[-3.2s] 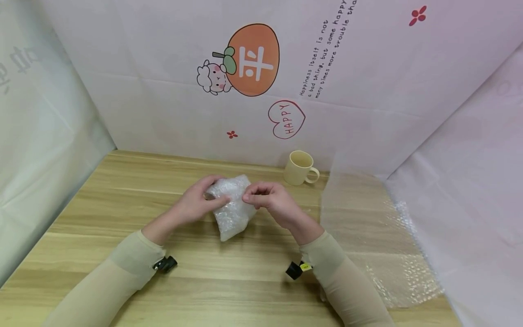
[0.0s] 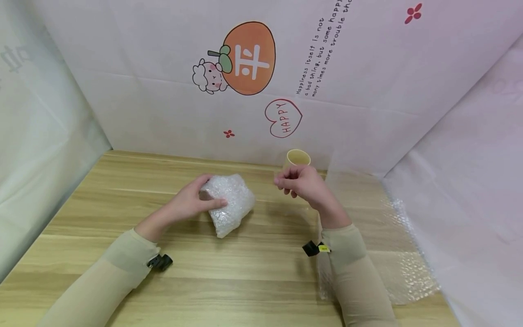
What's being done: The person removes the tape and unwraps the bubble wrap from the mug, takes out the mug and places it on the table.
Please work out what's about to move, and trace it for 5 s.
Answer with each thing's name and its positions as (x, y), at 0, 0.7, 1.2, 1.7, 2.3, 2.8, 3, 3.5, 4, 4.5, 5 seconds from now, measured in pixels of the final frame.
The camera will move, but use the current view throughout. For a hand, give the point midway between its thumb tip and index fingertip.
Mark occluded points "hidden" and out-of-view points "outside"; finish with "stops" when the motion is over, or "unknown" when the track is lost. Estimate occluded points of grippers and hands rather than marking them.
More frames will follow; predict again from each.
clear tape strip: (275, 179) (277, 204) (282, 212) (284, 211) (285, 213) hidden hidden hidden hidden hidden hidden
right hand: (281, 183) (284, 205) (289, 212) (293, 213) (294, 211) (289, 201) (275, 195) (251, 194) (244, 201) (244, 204) (244, 206)

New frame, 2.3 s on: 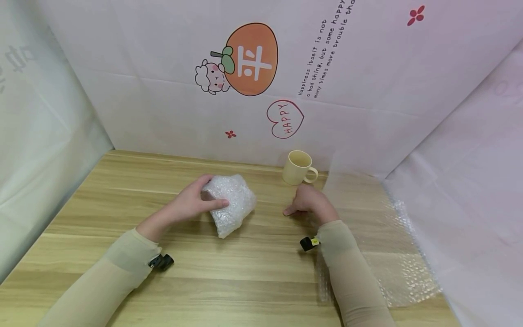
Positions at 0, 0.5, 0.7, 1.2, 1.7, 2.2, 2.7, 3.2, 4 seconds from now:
left hand: (228, 189) (229, 190) (230, 189) (230, 185) (230, 184) (234, 186) (234, 188) (234, 187) (240, 193)
right hand: (295, 212) (290, 202) (277, 196) (253, 194) (246, 202) (246, 205) (245, 206) (243, 203) (243, 208)

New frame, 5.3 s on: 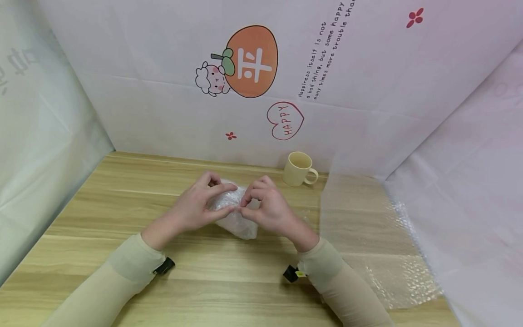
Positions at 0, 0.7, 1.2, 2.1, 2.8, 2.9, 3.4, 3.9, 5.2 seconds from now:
clear tape strip: (239, 206) (237, 206) (238, 202) (235, 201) (249, 183) (252, 183) (277, 205) (289, 213) (289, 213)
left hand: (240, 200) (231, 190) stops
right hand: (247, 210) (247, 208) (247, 204) (243, 203) (259, 191) (262, 191) (279, 199) (293, 209) (294, 210)

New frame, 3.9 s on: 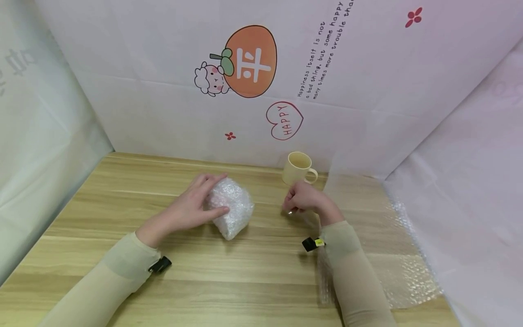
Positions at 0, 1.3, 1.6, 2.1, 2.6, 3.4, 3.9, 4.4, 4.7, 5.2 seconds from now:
bubble-wrapped mug: (231, 207) (231, 207) (231, 207) (232, 210) (230, 212) (223, 214) (221, 215) (223, 208) stops
left hand: (233, 192) (233, 193) (233, 194) (234, 197) (231, 202) (231, 195) (231, 200) (232, 201) (234, 201) (236, 203)
right hand: (292, 209) (294, 210) (288, 206) (260, 199) (254, 204) (246, 207) stops

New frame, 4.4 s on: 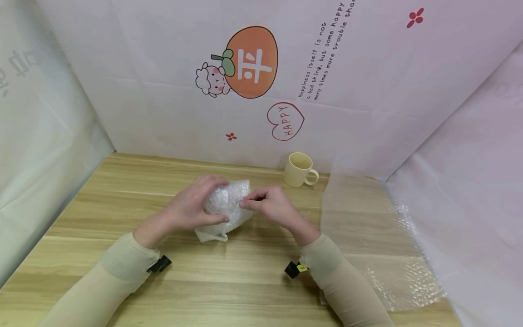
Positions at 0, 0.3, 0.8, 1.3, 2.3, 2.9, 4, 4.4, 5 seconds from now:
right hand: (246, 206) (245, 204) (245, 205) (245, 203) (247, 199) stops

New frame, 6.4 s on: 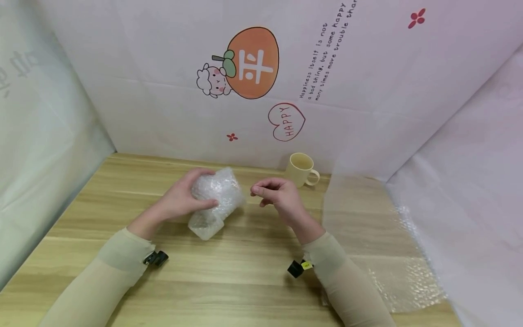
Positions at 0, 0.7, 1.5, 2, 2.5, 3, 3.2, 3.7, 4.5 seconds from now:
clear tape strip: (248, 192) (264, 185) (285, 203) (289, 207) (293, 212) (293, 213) (293, 213) hidden hidden
right hand: (258, 189) (271, 182) (291, 202) (294, 204) (297, 208) (298, 207) (299, 205) (304, 198) (261, 193)

